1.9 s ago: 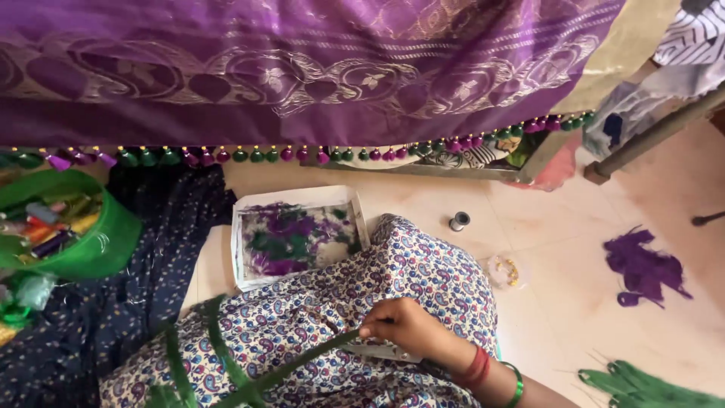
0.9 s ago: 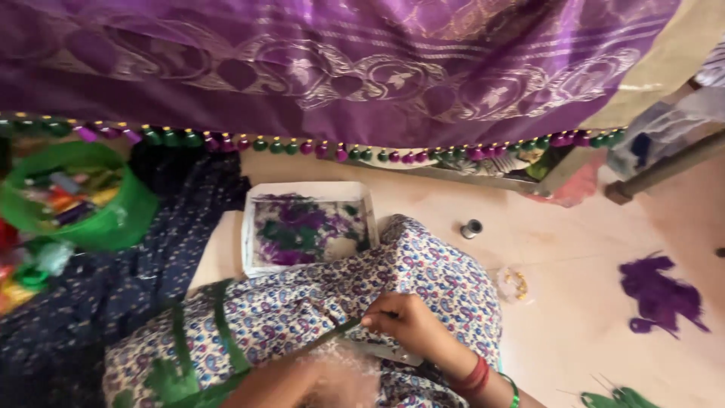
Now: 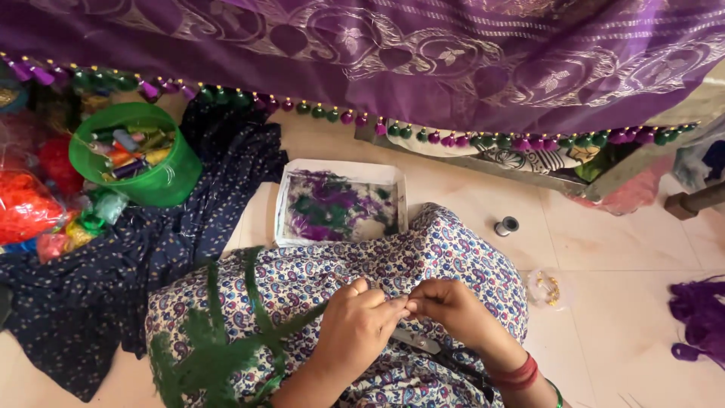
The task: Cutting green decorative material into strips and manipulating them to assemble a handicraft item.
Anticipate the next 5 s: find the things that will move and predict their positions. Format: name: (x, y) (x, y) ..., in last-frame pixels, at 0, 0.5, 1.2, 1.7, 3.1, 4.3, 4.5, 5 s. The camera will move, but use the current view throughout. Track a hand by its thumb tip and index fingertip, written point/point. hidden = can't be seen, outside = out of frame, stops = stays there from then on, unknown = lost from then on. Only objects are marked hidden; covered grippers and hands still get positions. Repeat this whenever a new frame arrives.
green silk thread bundle: (304, 321) (296, 333) (350, 257) (354, 249) hidden (270, 333) (274, 333) (272, 339)
black-handled scissors: (434, 348) (434, 348) (492, 370) (442, 329) (466, 326) stops
left hand: (406, 313)/(402, 307) (394, 291)/(388, 291) (381, 247)/(381, 249) (357, 228)/(353, 233) (378, 262)/(371, 260) (363, 266)/(364, 267) (375, 273)/(375, 269) (368, 266)/(370, 263)
right hand: (410, 306)/(407, 310) (440, 286)/(437, 285) (522, 399)/(515, 378) (460, 382)/(460, 375) (552, 282)/(551, 283) (553, 265)/(552, 257) (543, 249)/(540, 243) (427, 279)/(422, 266)

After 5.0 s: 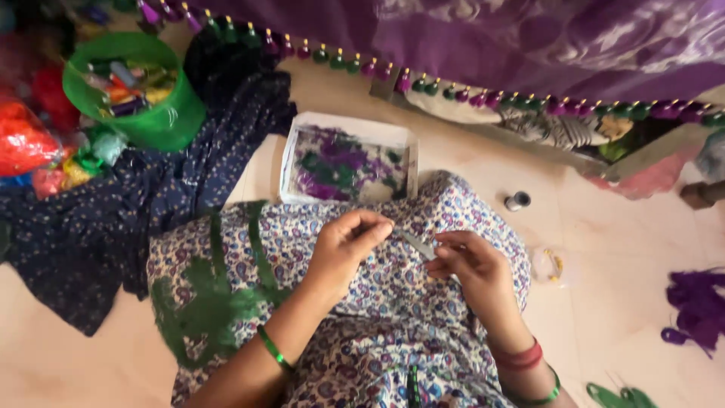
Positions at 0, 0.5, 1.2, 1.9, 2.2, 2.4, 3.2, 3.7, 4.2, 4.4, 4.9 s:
green silk thread bundle: (281, 295) (291, 286) (294, 285) (291, 289) (390, 257) (394, 252) (403, 248) (423, 264) (411, 249) (398, 260) (397, 276)
small gold bead: hidden (397, 257) (397, 235) hidden hidden hidden (397, 254) (407, 253) (416, 253) hidden hidden
left hand: (386, 232)/(388, 229) (389, 239)/(391, 233) (391, 243)/(389, 238) (400, 265)/(399, 261) (406, 267)/(405, 259) (408, 264)/(408, 257) (404, 258)/(402, 257) (424, 272)/(421, 271) (414, 268)/(415, 264) (408, 267)/(408, 263) (349, 276)/(356, 266)
right hand: (444, 251)/(441, 237) (407, 260)/(403, 254) (401, 261)/(403, 253) (408, 256)/(409, 249) (411, 255)/(412, 251) (424, 241)/(414, 243) (434, 233)/(421, 217) (456, 245)/(455, 243) (441, 241)/(441, 204) (414, 263)/(410, 247) (453, 286)/(450, 280)

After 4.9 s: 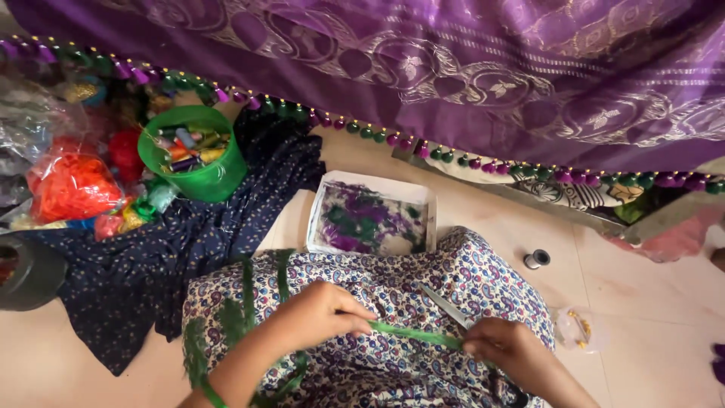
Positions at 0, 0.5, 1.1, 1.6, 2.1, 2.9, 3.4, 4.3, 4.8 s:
green silk thread bundle: (413, 334) (424, 322) (364, 286) (350, 287) (365, 243) (409, 216) (433, 262) (430, 339) (537, 309)
thin metal needle: hidden (504, 380) hidden hidden hidden hidden (453, 302) (607, 293) (721, 286)
left hand: (367, 332)/(374, 322) (382, 274)/(388, 262) (413, 325)/(407, 328) (413, 305)/(412, 305) (347, 209)/(350, 207) (324, 192)/(334, 195) (438, 262)/(440, 271) (438, 284)/(432, 288) (459, 330)/(465, 335)
right hand: (471, 348)/(468, 342) (519, 360)/(514, 372) (426, 319)/(423, 322) (425, 311)/(422, 312) (410, 375)/(404, 373) (617, 287)/(605, 289) (469, 298)/(476, 280) (488, 304)/(483, 305) outside/(720, 270)

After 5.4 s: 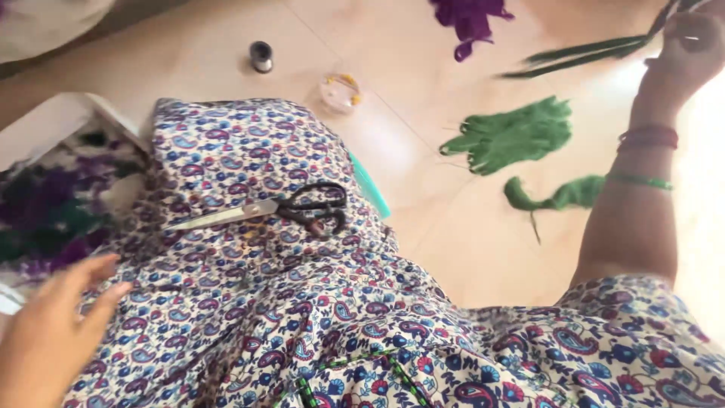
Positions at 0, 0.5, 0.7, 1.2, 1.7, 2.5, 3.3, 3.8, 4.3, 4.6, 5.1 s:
green silk thread bundle: outside outside outside outside outside outside outside (133, 346) (244, 209) (247, 203) (248, 204)
turquoise plastic comb: (368, 187) (368, 187) (368, 187) (368, 187) (368, 187) (368, 187) (368, 187) (368, 187) (368, 187) (339, 187) (280, 155)
left hand: (128, 284)/(108, 253) outside outside outside outside outside outside (101, 384)/(141, 353) (228, 253)/(235, 252) (225, 255)/(231, 252) (235, 255)/(243, 253)
right hand: (672, 28)/(676, 18) (438, 111)/(438, 116) unknown

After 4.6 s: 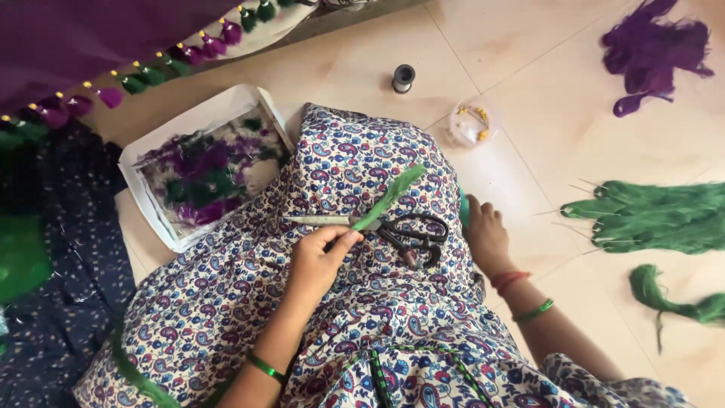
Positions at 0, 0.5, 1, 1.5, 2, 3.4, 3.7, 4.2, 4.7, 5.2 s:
green silk thread bundle: (387, 199) (390, 198) (390, 200) (388, 202) (389, 203) (357, 214) (333, 232) (311, 229) (243, 266) (246, 266)
turquoise plastic comb: (463, 210) (430, 168) (449, 144) (421, 165) (425, 150) hidden hidden hidden hidden hidden
left hand: (355, 236)/(358, 235) (361, 239)/(366, 240) (355, 238)/(358, 234) (359, 242)/(362, 242) (353, 240)/(355, 238) (351, 239)/(349, 236) (328, 246)/(326, 242) (247, 270)/(249, 261) (323, 250)/(297, 205) (323, 251)/(303, 230)
right hand: (463, 223)/(467, 201) (457, 192)/(459, 180) (459, 174)/(471, 162) (445, 186)/(452, 174) (450, 183)/(458, 175) (436, 178)/(428, 165) (345, 241)/(340, 239) (361, 210)/(360, 220) (320, 228)/(314, 226) (344, 220)/(340, 221)

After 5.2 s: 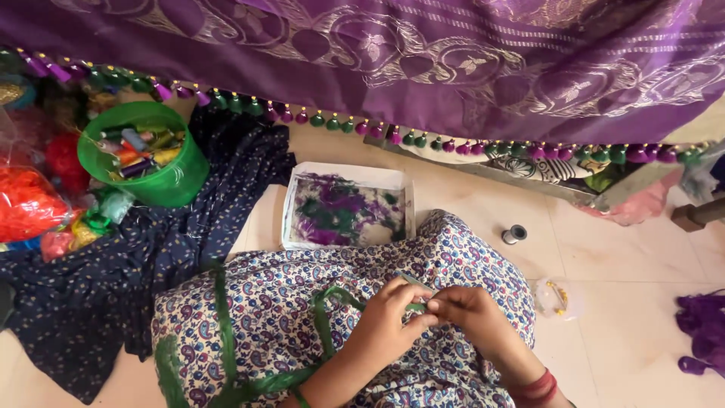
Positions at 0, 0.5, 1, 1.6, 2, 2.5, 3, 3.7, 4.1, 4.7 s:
green silk thread bundle: (338, 296) (336, 295) (353, 286) (354, 292) (354, 296) (357, 299) (364, 295) (360, 292) (362, 298) (350, 273)
black-handled scissors: (417, 283) (417, 283) (463, 315) (466, 354) (438, 340) (460, 326) (468, 312) (459, 312) stops
left hand: (435, 320)/(427, 295) (422, 305)/(417, 301) (376, 252)/(372, 249) (360, 253)/(364, 254) (367, 263)/(368, 262) (372, 265)/(374, 263) (368, 263)/(370, 262) (372, 260)/(375, 259) (373, 266)/(374, 265) (380, 263)/(383, 260)
right hand: (437, 309)/(431, 309) (443, 301)/(439, 306) (476, 380)/(477, 351) (477, 402)/(478, 389) (441, 388)/(458, 378) (461, 372)/(465, 360) (505, 355)/(500, 328) (547, 299)/(548, 301) (568, 294)/(573, 293) (504, 255)/(504, 244)

